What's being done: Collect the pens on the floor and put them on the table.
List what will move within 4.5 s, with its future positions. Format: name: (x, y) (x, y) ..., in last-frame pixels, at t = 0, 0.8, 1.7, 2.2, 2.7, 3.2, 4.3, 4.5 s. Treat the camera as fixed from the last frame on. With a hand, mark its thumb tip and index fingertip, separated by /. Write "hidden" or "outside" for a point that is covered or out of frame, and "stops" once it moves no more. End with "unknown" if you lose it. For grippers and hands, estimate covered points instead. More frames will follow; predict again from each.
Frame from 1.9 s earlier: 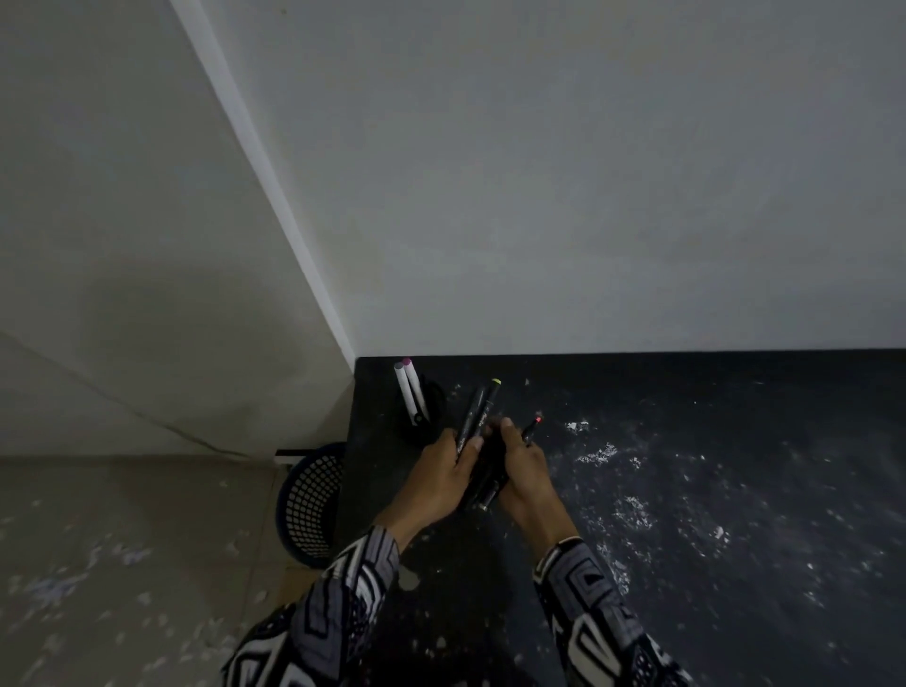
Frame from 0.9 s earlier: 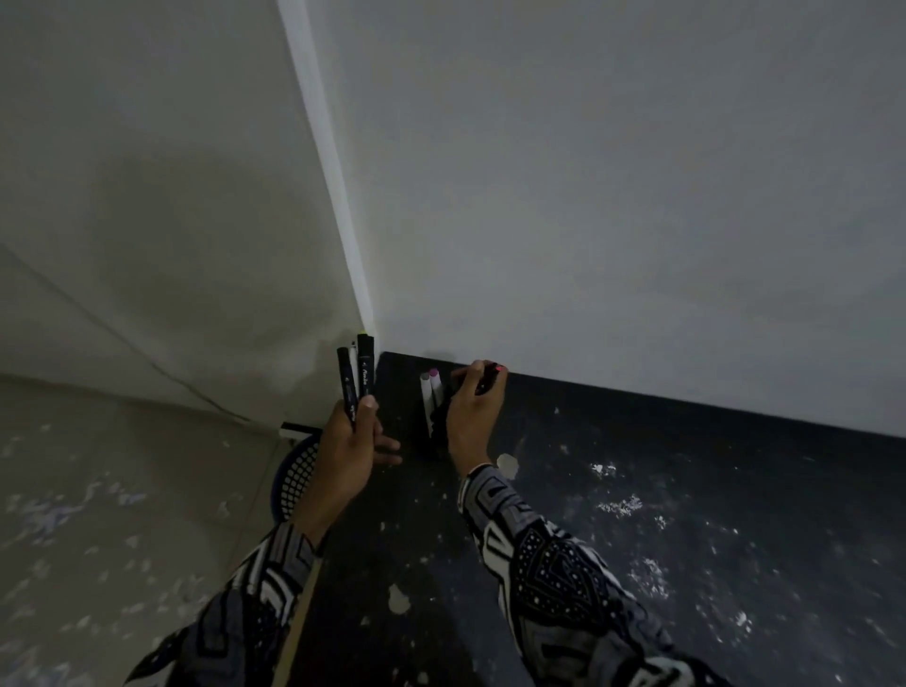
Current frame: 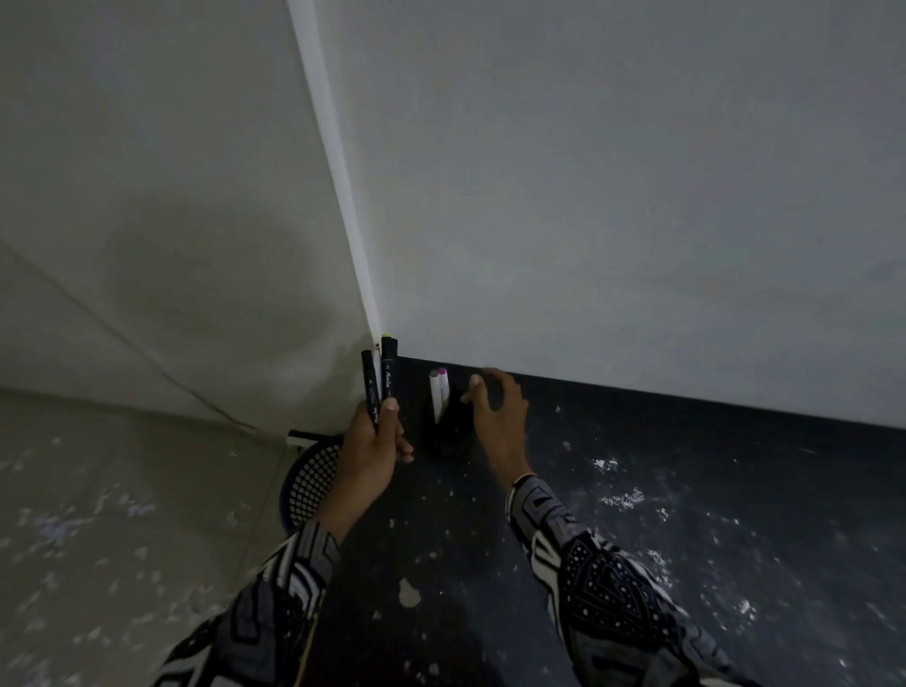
bunch of black markers with a white pen: (379, 380) (482, 388) (447, 385) (448, 387) (448, 404) (447, 409) (456, 412) (456, 412)
left hand: (392, 399)/(399, 412) (470, 428)/(455, 407) (460, 421)/(450, 421) (431, 415)/(431, 418) (440, 424)/(432, 409) (433, 412)/(434, 412) (431, 418)/(435, 373) (427, 421)/(422, 361)
right hand: (476, 379)/(482, 374) (493, 352)/(493, 359) (436, 362)/(448, 359) (427, 376)/(443, 368) (425, 411)/(443, 374) (450, 385)/(450, 380) (462, 445)/(463, 441) (468, 432)/(469, 401)

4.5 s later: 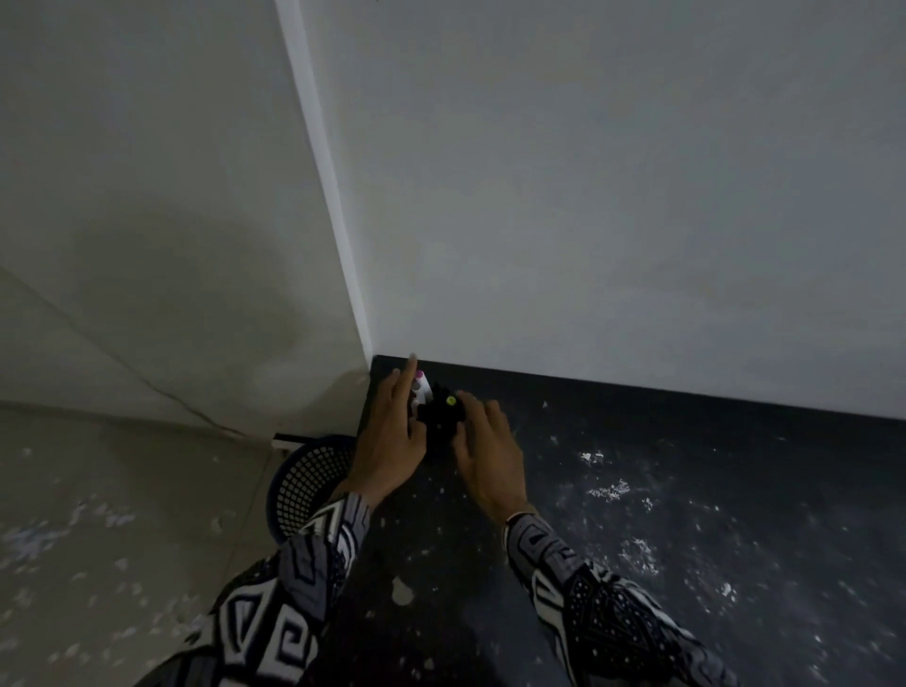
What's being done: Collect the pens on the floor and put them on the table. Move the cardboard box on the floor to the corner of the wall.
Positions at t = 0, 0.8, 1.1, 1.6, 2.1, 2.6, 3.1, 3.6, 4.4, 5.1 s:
left hand: (417, 419)/(412, 359) (419, 422)/(414, 363) (400, 416)/(389, 360) (262, 495)/(236, 432) outside outside outside outside outside outside
right hand: (459, 429)/(459, 398) (462, 427)/(453, 383) (453, 414)/(445, 369) (334, 479)/(312, 433) outside outside outside outside outside outside

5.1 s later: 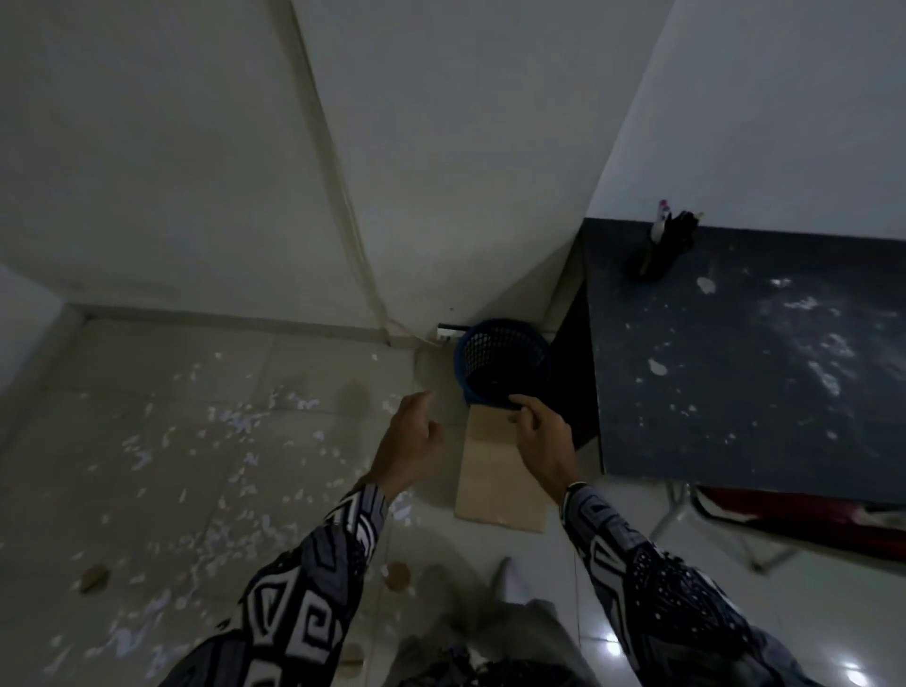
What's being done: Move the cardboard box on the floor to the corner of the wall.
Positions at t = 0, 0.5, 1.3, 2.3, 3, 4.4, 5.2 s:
plain brown cardboard box: (503, 470) (503, 470) (506, 465) (484, 440) (415, 350) (189, 308) (60, 259)
left hand: (436, 418)/(431, 390) (467, 436)/(457, 411) (475, 471)/(460, 458) (434, 448)/(439, 431) (347, 370)/(350, 347) (65, 337)/(76, 328) outside
right hand: (526, 410)/(511, 399) (555, 451)/(543, 442) (540, 476)/(543, 474) (536, 447)/(534, 434) (485, 335)/(487, 317) (221, 246)/(199, 236) (71, 186)/(42, 180)

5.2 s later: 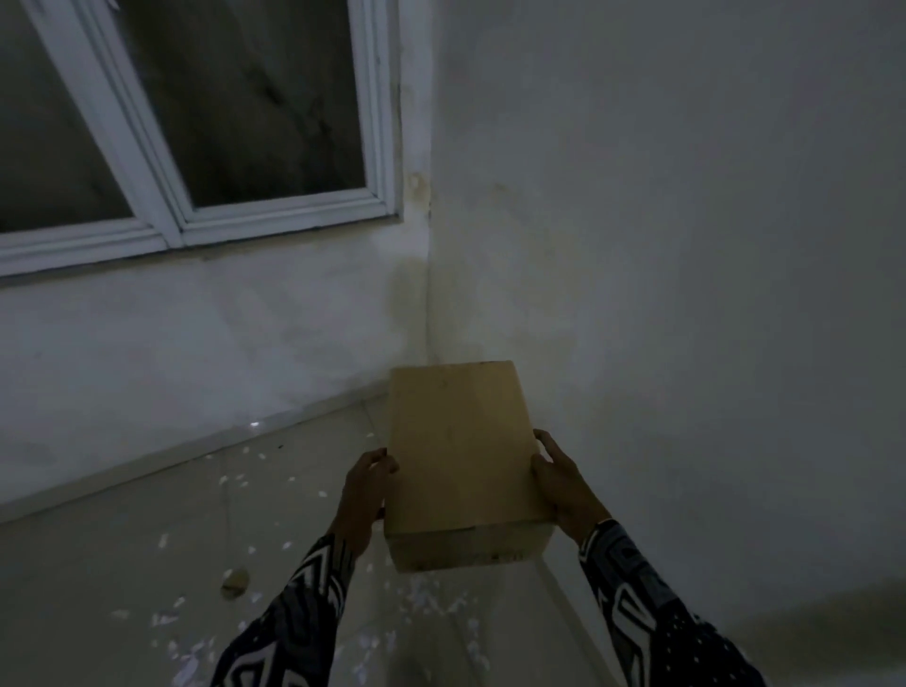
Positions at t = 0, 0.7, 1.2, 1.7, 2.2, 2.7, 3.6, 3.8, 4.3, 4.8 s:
plain brown cardboard box: (462, 458) (419, 347) (407, 305) (395, 304) (399, 336) (405, 393) (411, 388) (410, 382) (412, 382) (413, 390)
left hand: (395, 458)/(395, 452) (372, 342)/(366, 345) (370, 301)/(367, 309) (363, 305)/(358, 312) (381, 336)/(375, 345) (390, 398)/(389, 403) (405, 415)/(400, 420) (408, 410)/(400, 410) (409, 403)/(407, 410) (401, 383)/(392, 391)
right hand: (535, 452)/(521, 431) (469, 333)/(461, 319) (449, 294)/(440, 284) (429, 291)/(424, 284) (432, 329)/(427, 323) (434, 390)/(435, 386) (429, 407)/(428, 413) (430, 396)/(427, 401) (437, 395)/(438, 405) (433, 362)/(432, 370)

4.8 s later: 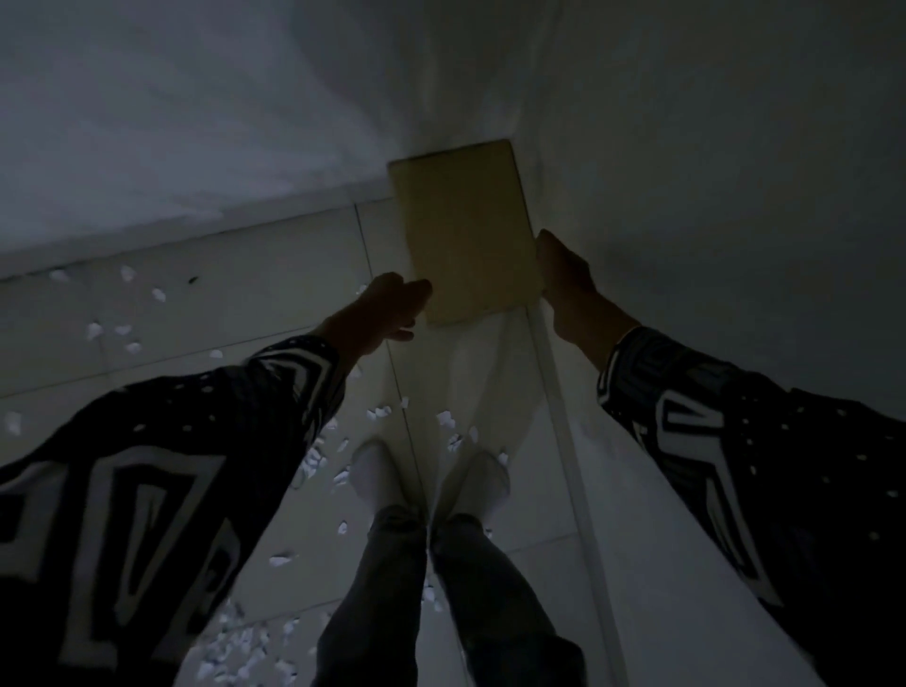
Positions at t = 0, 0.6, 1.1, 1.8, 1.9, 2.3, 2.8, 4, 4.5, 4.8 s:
left hand: (428, 287)/(404, 284) (489, 270)/(417, 169) unknown
right hand: (538, 241)/(525, 250) (665, 188)/(602, 159) unknown

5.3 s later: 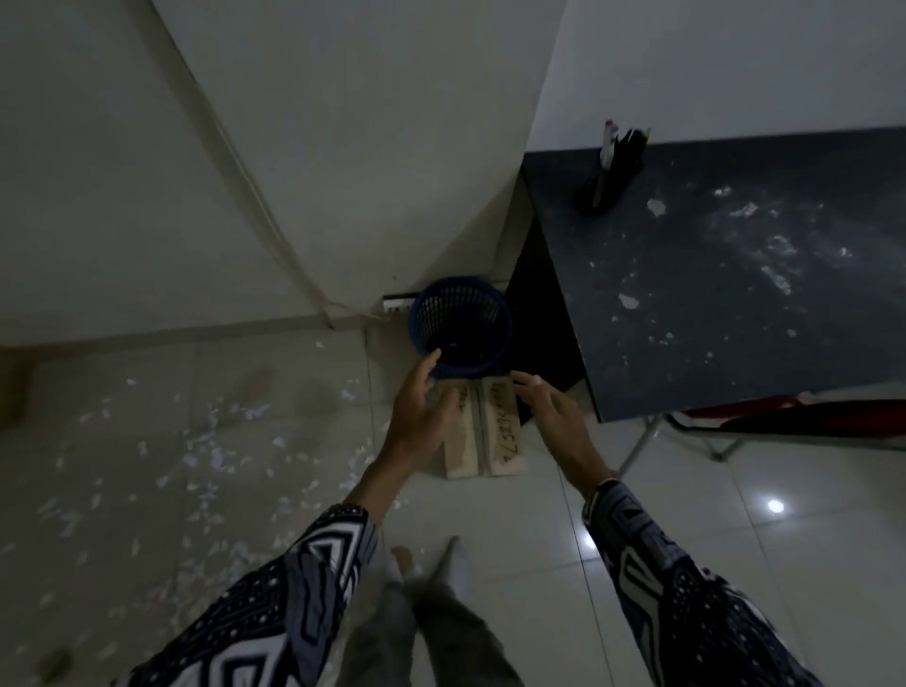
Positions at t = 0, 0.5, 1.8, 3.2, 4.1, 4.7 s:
taped cardboard box with handwritten numbers: (483, 426) (483, 426) (462, 444) (71, 246) outside outside
left hand: (450, 386)/(438, 349) (450, 435)/(441, 413) (434, 451)/(426, 433) outside outside outside
right hand: (533, 376)/(511, 373) (508, 424)/(499, 420) (499, 449)/(491, 463) (143, 186)/(140, 176) outside outside

